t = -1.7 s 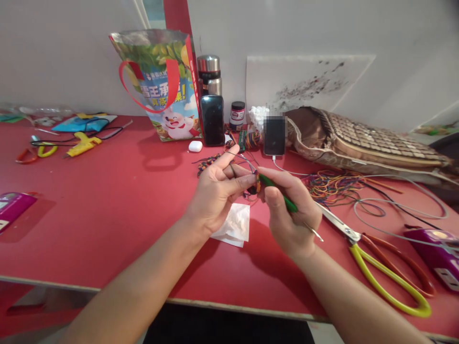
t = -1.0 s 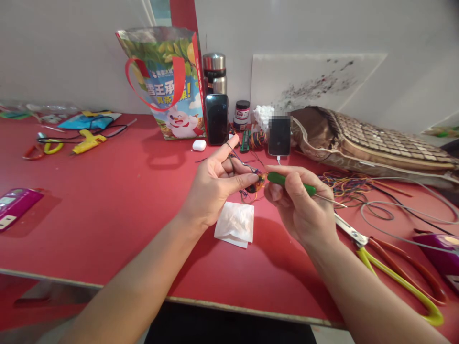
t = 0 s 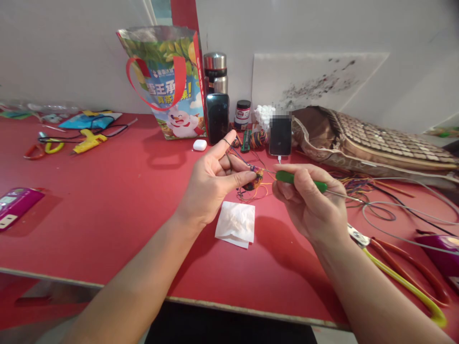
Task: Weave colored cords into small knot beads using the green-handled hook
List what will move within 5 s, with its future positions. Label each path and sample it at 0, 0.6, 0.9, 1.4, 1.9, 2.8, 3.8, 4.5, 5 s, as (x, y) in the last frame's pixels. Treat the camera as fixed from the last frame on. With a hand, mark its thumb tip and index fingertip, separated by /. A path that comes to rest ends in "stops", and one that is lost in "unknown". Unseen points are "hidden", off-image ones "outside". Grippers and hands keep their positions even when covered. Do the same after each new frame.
green-handled crochet hook: (301, 182) (305, 182) (309, 182) (315, 182) (318, 183) (294, 181) (298, 178) (296, 177) (294, 180)
multicolored cord knot piece: (253, 179) (252, 179) (252, 180) (253, 187) (257, 195) (258, 176) (264, 173) stops
left hand: (261, 170)/(234, 130) (261, 171)/(235, 129) (261, 173)/(240, 128) (267, 180)/(254, 132) (268, 189)/(267, 139) (275, 176)/(254, 133) (268, 172)/(250, 136) (267, 174)/(249, 138) (272, 175)/(248, 137)
right hand: (296, 169)/(280, 168) (300, 169)/(285, 170) (304, 170)/(289, 173) (305, 170)/(292, 174) (312, 174)/(294, 180) (292, 164)/(273, 168) (299, 157)/(277, 164) (300, 156)/(277, 163) (291, 163)/(272, 167)

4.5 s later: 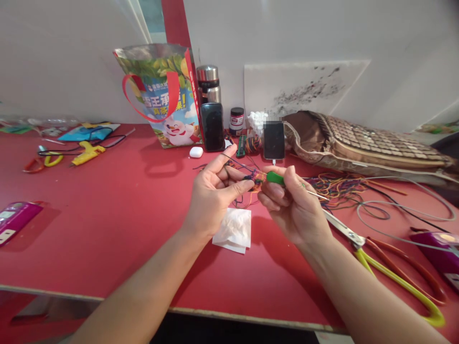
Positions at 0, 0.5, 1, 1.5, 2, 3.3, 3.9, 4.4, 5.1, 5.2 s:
green-handled crochet hook: (285, 183) (283, 186) (285, 185) (285, 185) (285, 187) (289, 187) (298, 188) stops
multicolored cord knot piece: (255, 181) (255, 181) (255, 181) (256, 181) (255, 184) (261, 193) (262, 198) (261, 198) (254, 191) (253, 189)
left hand: (258, 180)/(241, 146) (263, 181)/(240, 145) (260, 180)/(239, 146) (261, 181)/(237, 146) (263, 184)/(238, 145) (269, 196)/(255, 153) (270, 199)/(262, 155) (268, 198)/(262, 156) (266, 194)/(249, 153) (265, 191)/(248, 152)
right hand: (287, 163)/(267, 169) (279, 170)/(263, 173) (284, 166)/(264, 170) (285, 167)/(264, 172) (279, 172)/(262, 176) (291, 157)/(273, 181) (296, 158)/(279, 186) (295, 159)/(283, 185) (294, 159)/(280, 185) (292, 162)/(277, 186)

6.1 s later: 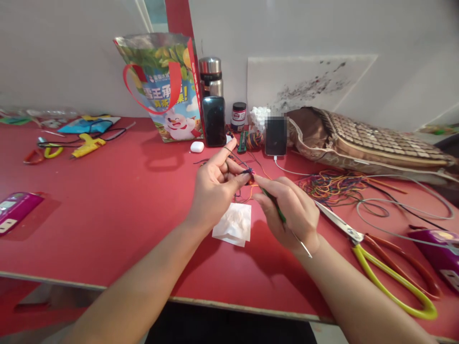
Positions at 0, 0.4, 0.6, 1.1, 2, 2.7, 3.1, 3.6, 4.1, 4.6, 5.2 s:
green-handled crochet hook: (274, 204) (290, 203) (293, 195) (303, 188) (304, 186) (305, 184) (291, 180) (290, 183) (285, 181) (286, 192) (293, 185)
multicolored cord knot piece: (248, 177) (248, 177) (247, 179) (251, 186) (252, 190) (266, 188) (256, 179) (260, 181) (258, 176) (260, 182) (254, 178)
left hand: (259, 173)/(241, 139) (253, 174)/(246, 139) (253, 177)/(250, 140) (255, 186)/(264, 161) (255, 189)/(268, 173) (271, 186)/(266, 155) (259, 176)/(255, 152) (260, 178)/(257, 151) (262, 174)/(254, 145) (262, 177)/(258, 154) (255, 174)/(250, 147)
right hand: (255, 197)/(250, 179) (265, 190)/(255, 192) (274, 180)/(266, 193) (280, 172)/(275, 187) (278, 171)/(275, 190) (299, 160)/(276, 180) (287, 158)/(268, 175) (289, 162)/(268, 173) (286, 160)/(265, 170) (281, 183)/(263, 174) (294, 166)/(269, 173)

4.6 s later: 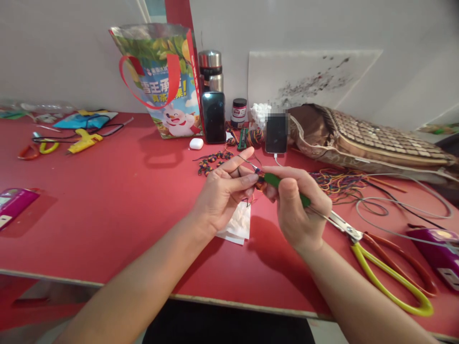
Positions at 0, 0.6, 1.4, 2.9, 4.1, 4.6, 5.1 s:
green-handled crochet hook: (286, 189) (294, 183) (307, 183) (292, 178) (290, 177) (284, 177) (274, 173)
left hand: (262, 174)/(258, 151) (255, 171)/(250, 143) (254, 176)/(256, 150) (270, 177)/(264, 145) (261, 169)/(253, 134) (271, 174)/(261, 140) (260, 169)/(251, 144)
right hand: (281, 181)/(264, 171) (295, 163)/(269, 170) (301, 155)/(283, 177) (314, 147)/(271, 170) (293, 153)/(270, 164) (292, 145)/(267, 165) (273, 161)/(264, 165)

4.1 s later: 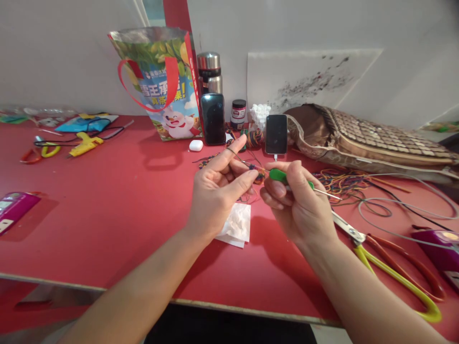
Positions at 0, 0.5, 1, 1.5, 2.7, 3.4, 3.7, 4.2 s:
green-handled crochet hook: (290, 180) (284, 180) (274, 175) (272, 175) (285, 182) (280, 175) (281, 179) (286, 180)
multicolored cord knot piece: (257, 175) (262, 179) (255, 176) (251, 175) (253, 176) (255, 174) (264, 189) (265, 197)
left hand: (260, 172)/(252, 137) (270, 177)/(261, 142) (260, 172)/(250, 146) (257, 171)/(245, 145) (259, 171)/(247, 141) (258, 175)/(249, 146) (271, 189)/(270, 154) (274, 202)/(285, 161)
right hand: (292, 156)/(269, 166) (292, 147)/(266, 168) (273, 163)/(263, 167) (275, 169)/(260, 163) (283, 173)/(264, 164) (283, 163)/(264, 163) (284, 150)/(270, 175) (291, 148)/(273, 183)

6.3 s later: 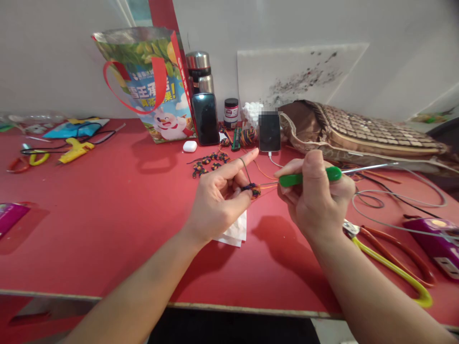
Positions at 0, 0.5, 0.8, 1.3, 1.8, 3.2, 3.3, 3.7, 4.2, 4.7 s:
green-handled crochet hook: (309, 177) (280, 193) (266, 205) (263, 207) (273, 207) (297, 188) (299, 187) (291, 185) (274, 178) (270, 177)
multicolored cord knot piece: (252, 191) (238, 180) (238, 181) (236, 174) (233, 174) (246, 202) (248, 203) (252, 191) (239, 169) (240, 171)
left hand: (263, 191)/(266, 162) (245, 177)/(239, 150) (242, 178)/(243, 154) (241, 173)/(241, 144) (233, 174)/(244, 153) (245, 202)/(262, 208) (250, 204)/(268, 205) (257, 188)/(262, 174) (242, 172)/(244, 154) (242, 169)/(243, 155)
right hand: (313, 147)/(282, 174) (255, 184)/(245, 185) (244, 194)/(233, 180) (242, 192)/(237, 177) (249, 190)/(239, 186) (273, 184)/(276, 195) (275, 185)/(277, 192) (275, 179)/(266, 183) (260, 171)/(259, 172) (266, 163)/(262, 180)

